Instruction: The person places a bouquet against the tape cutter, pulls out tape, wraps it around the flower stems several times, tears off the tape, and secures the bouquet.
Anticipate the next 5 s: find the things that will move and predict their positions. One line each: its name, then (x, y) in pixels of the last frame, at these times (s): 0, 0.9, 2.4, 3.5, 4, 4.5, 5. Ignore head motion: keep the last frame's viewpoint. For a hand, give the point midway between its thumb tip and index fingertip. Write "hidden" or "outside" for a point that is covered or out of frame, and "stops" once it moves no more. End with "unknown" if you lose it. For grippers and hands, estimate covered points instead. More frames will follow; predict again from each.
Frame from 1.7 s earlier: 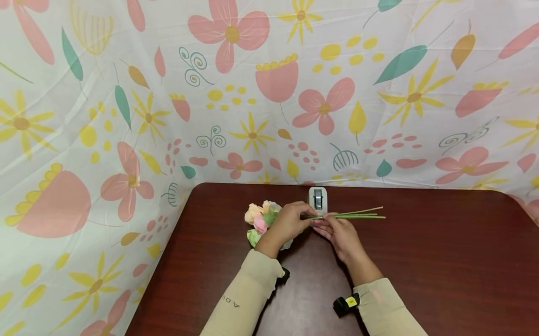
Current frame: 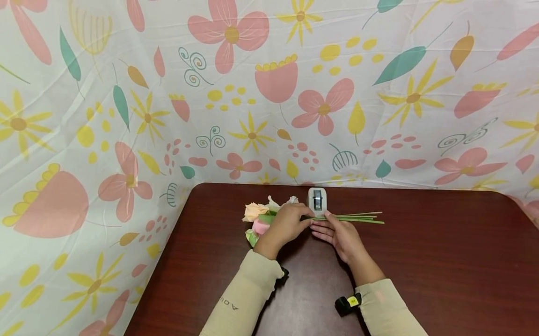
left hand: (322, 218) (322, 221) (324, 221) (324, 225) stops
right hand: (331, 213) (333, 219) (329, 230) (330, 224) (330, 227) (331, 231) (331, 232)

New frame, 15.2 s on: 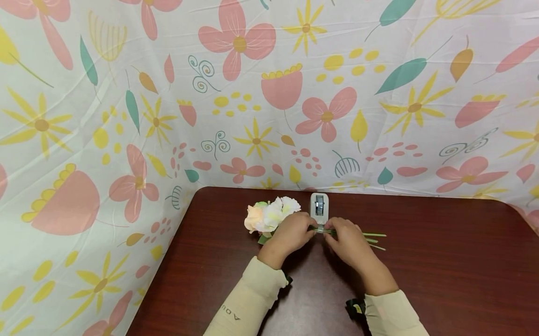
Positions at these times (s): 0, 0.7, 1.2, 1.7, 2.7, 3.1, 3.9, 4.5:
artificial flower bouquet: (271, 219) (270, 221) (269, 225) stops

